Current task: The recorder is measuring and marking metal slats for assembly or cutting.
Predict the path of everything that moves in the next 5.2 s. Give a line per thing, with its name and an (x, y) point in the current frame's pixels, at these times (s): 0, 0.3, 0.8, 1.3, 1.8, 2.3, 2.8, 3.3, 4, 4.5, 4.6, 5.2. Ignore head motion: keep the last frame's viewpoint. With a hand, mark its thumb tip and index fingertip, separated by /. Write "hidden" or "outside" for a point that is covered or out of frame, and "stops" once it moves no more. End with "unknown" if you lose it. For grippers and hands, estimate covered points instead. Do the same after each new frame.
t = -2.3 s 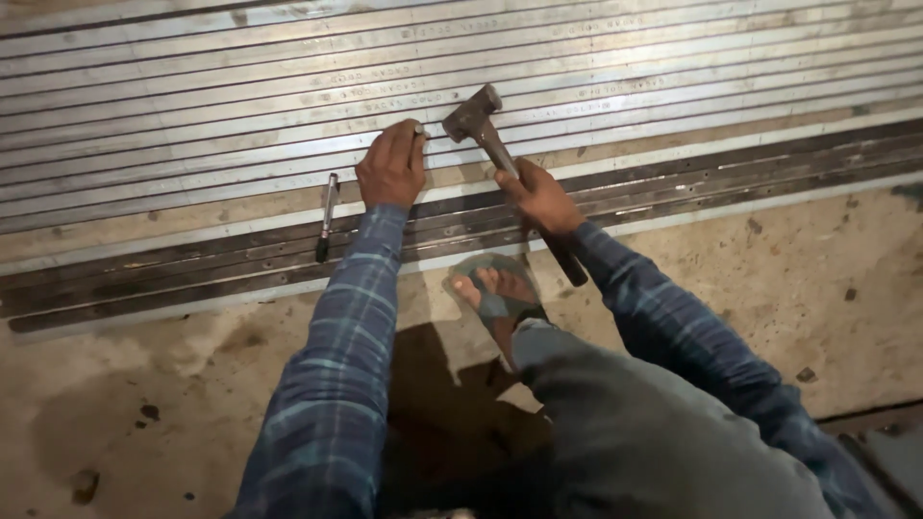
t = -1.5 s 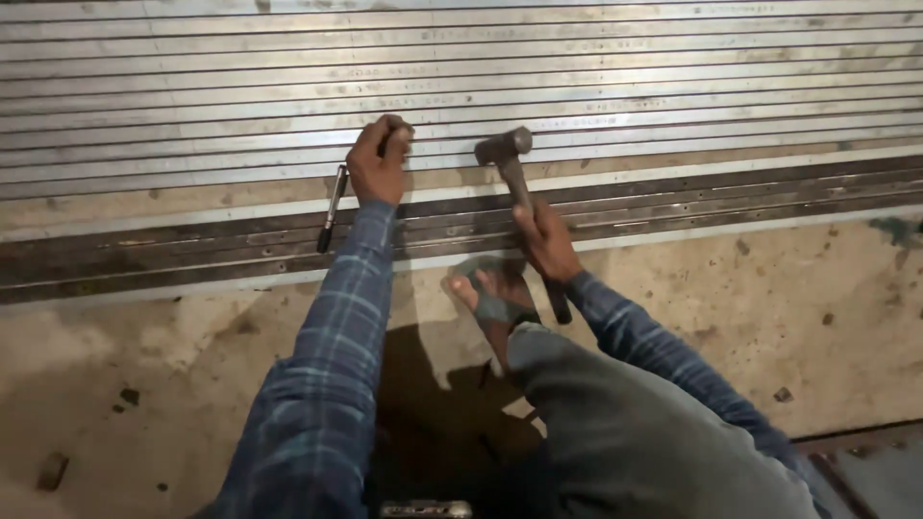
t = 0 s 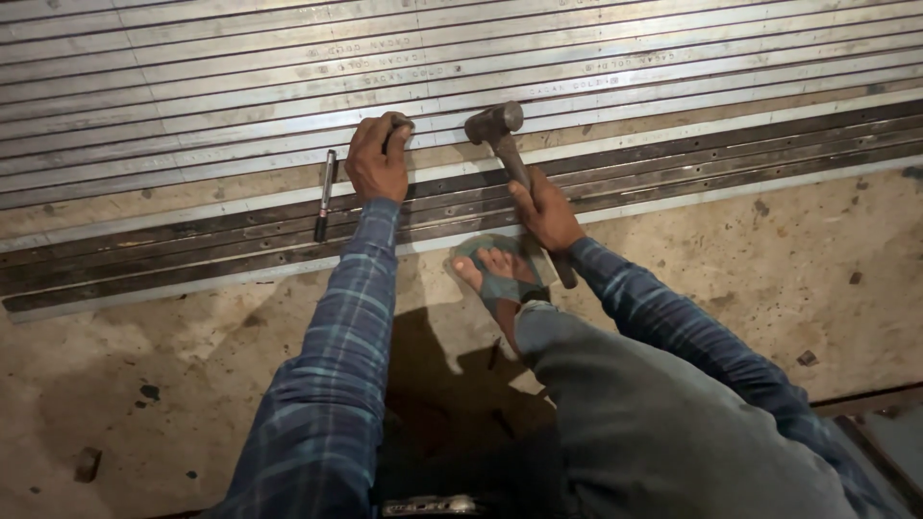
metal hammer: (521, 177) (521, 177) (525, 185) (504, 158) (517, 189) (514, 187) (514, 187) (514, 187) (513, 188) (491, 181) (502, 161) (518, 199)
small steel punch: (405, 127) (405, 127) (414, 129) (416, 137) (402, 133) (405, 132) (406, 135) (405, 135) (407, 141) (411, 147) (412, 148) (393, 180)
left hand: (406, 127)/(402, 122) (405, 126)/(401, 123) (411, 136)/(410, 121) (408, 135)/(406, 123) (404, 137)/(396, 131) (409, 138)/(403, 130) (408, 138)/(403, 131) (407, 139)/(403, 131) (409, 144)/(405, 133) (408, 148)/(405, 133) (407, 148)/(403, 135) (400, 178)/(381, 175)
right hand: (514, 185)/(522, 185) (513, 185)/(522, 185) (510, 189)/(524, 184) (486, 176)/(498, 168) (510, 198)/(515, 210) (508, 194)/(510, 202) (507, 195)/(511, 204) (506, 194)/(510, 203) (504, 195)/(511, 198) (481, 200)/(483, 182) (488, 185)/(502, 172) (512, 222)/(521, 212)

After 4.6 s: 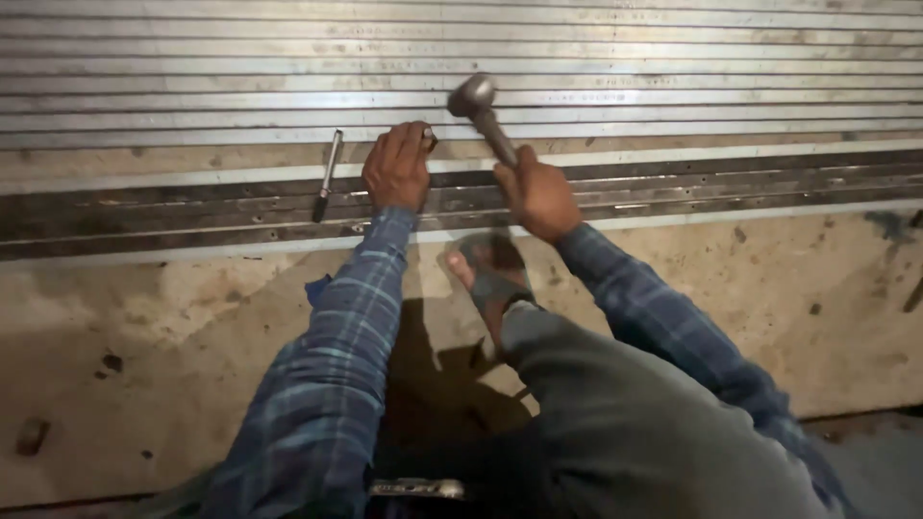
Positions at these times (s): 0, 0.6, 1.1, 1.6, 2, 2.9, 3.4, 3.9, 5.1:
metal hammer: (508, 159) (518, 198) (537, 183) (517, 186) (479, 224) stops
small steel punch: (428, 134) (402, 165) (372, 213) (427, 258) (389, 246) (302, 240) (286, 324) hidden hidden
silver marker with black cap: (327, 176) (327, 176) (327, 176) (327, 176) (327, 176) (278, 216) (282, 253) (259, 169) (305, 239)
left hand: (423, 134)/(422, 120) (410, 164)/(391, 159) (384, 211)/(380, 204) (412, 247)/(416, 245) (382, 238)/(388, 232) (307, 240)/(295, 228) (282, 277)/(289, 271) (253, 205)/(257, 202) (221, 218)/(222, 220)
right hand: (501, 179)/(515, 168) (514, 220)/(523, 211) (529, 191)/(538, 160) (515, 199)/(519, 173) (524, 200)/(520, 169) (298, 292)/(258, 269) (284, 345)/(288, 312) (251, 291)/(254, 264) (323, 257)/(323, 227)

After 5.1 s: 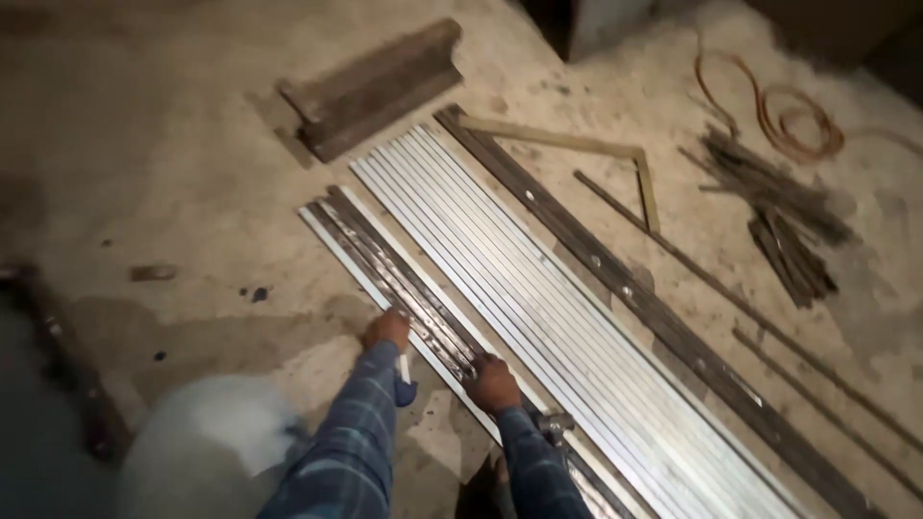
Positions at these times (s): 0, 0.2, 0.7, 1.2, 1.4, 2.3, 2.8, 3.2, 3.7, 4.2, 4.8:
silver marker with black cap: (402, 360) (370, 302) (342, 264) (341, 272) stops
left hand: (410, 310)/(399, 309) (418, 259)/(413, 263) (401, 231)/(402, 215) (395, 228)/(398, 211) (398, 230)/(400, 212) (402, 232)/(403, 215) (402, 232)/(404, 215) (402, 231)/(403, 216) (403, 233)/(405, 217) stops
right hand: (462, 384)/(471, 371) (467, 361)/(482, 344) (468, 340)/(482, 334) (462, 341)/(474, 331) (462, 343)/(475, 334) (472, 341)/(484, 333) (470, 340)/(482, 330) (469, 342)/(482, 332) (470, 347)/(481, 333) (530, 253)/(552, 235) (531, 247)/(543, 233)

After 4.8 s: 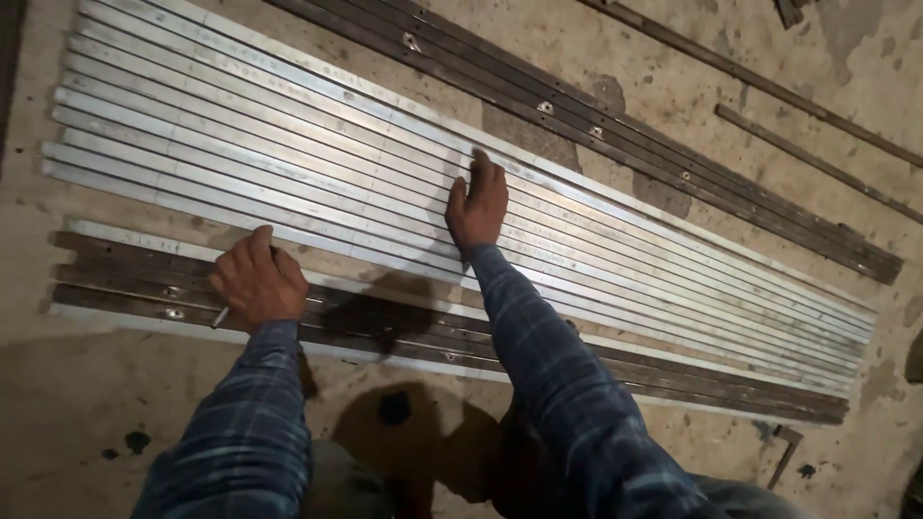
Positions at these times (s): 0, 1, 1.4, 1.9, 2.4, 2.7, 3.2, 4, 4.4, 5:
small steel punch: (473, 179) (461, 229) (447, 242) (451, 249) (449, 254) (438, 255) (435, 238) (436, 224) (428, 218) hidden
silver marker with black cap: (232, 303) (232, 301) (230, 300) (231, 297) (320, 251) (316, 240) (319, 240) (318, 223) (316, 229) (310, 230)
left hand: (281, 251)/(266, 227) (283, 249)/(267, 226) (281, 248)/(267, 225) (279, 231)/(273, 217) (372, 223)/(385, 184) (374, 212)/(382, 175) (376, 206)/(378, 170) (377, 188)/(379, 175) (378, 189)/(381, 177) (397, 210)/(386, 203)
right hand: (461, 181)/(469, 153) (456, 200)/(449, 183) (438, 219)/(428, 199) (438, 218)/(425, 200) (434, 221)/(423, 199) (435, 227)/(423, 194) (437, 225)/(421, 193) (436, 227)/(418, 186) (425, 218)/(419, 194) (424, 215)/(417, 202)

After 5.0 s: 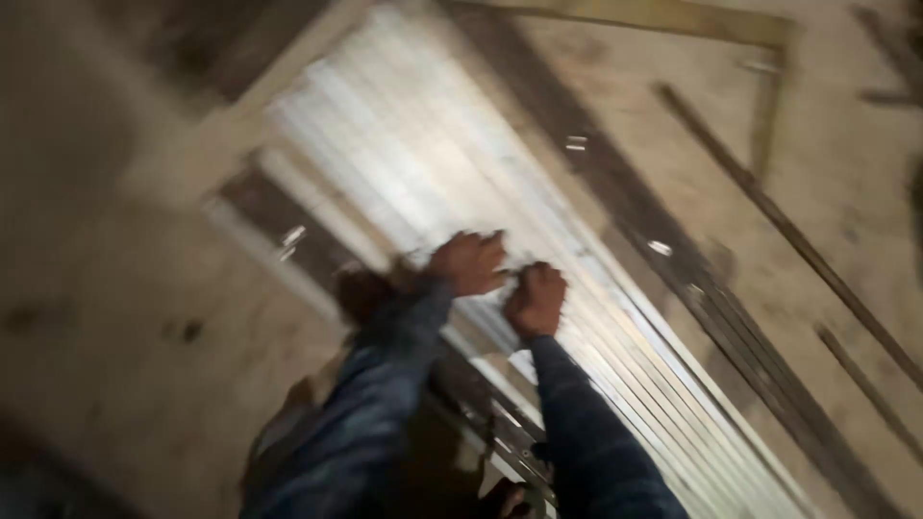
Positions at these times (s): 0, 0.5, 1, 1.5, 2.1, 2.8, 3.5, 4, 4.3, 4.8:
silver marker with black cap: (424, 252) (419, 250) (425, 244) (417, 245) (423, 257) (422, 256) (421, 257) (435, 264) (434, 252) (513, 236)
left hand: (498, 274)/(492, 263) (488, 257)/(494, 238) (492, 252)/(497, 238) (487, 253)/(494, 232) (491, 267)/(500, 245) (494, 265)/(501, 242) (492, 270)/(501, 245) (511, 269)/(519, 248) (495, 242)/(502, 229) (503, 237)/(517, 233)
right hand: (517, 290)/(519, 277) (514, 279)/(518, 262) (515, 280)/(518, 264) (512, 279)/(518, 261) (519, 291)/(520, 277) (519, 293)/(522, 280) (516, 296)/(520, 280) (537, 296)/(538, 284) (545, 284)/(545, 268) (542, 274)/(551, 249)

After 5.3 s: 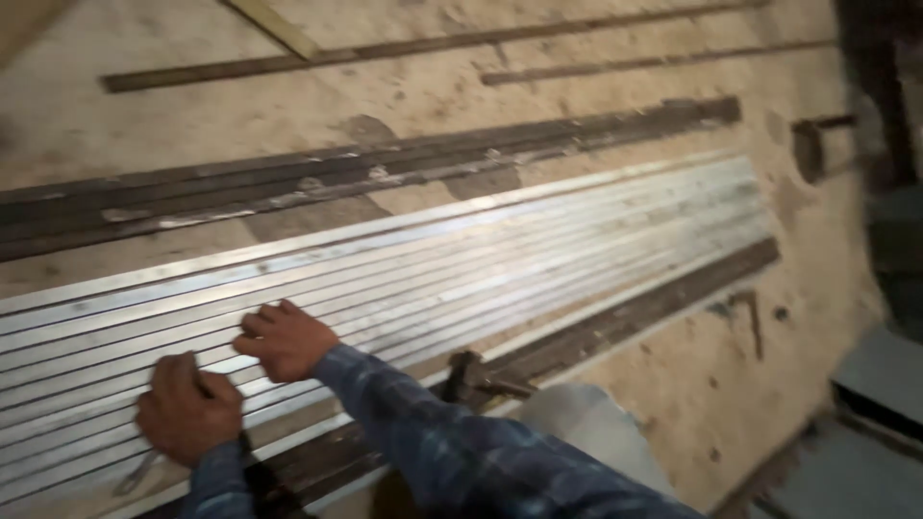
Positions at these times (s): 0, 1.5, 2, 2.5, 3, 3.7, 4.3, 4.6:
silver marker with black cap: (149, 461) (143, 484) (152, 475) (152, 472) (154, 462) (133, 472) (164, 430) (174, 335)
left hand: (196, 379)/(191, 368) (201, 398)/(180, 382) (206, 392)/(183, 375) (203, 390)/(180, 374) (202, 385)/(181, 368) (184, 383)/(164, 369) (182, 413)/(149, 401) (182, 334)/(176, 327)
right hand: (260, 361)/(238, 350) (258, 375)/(243, 372) (256, 372)/(243, 368) (254, 370)/(239, 366) (253, 367)/(236, 364) (241, 365)/(216, 359) (248, 348)/(219, 338) (228, 327)/(225, 324)

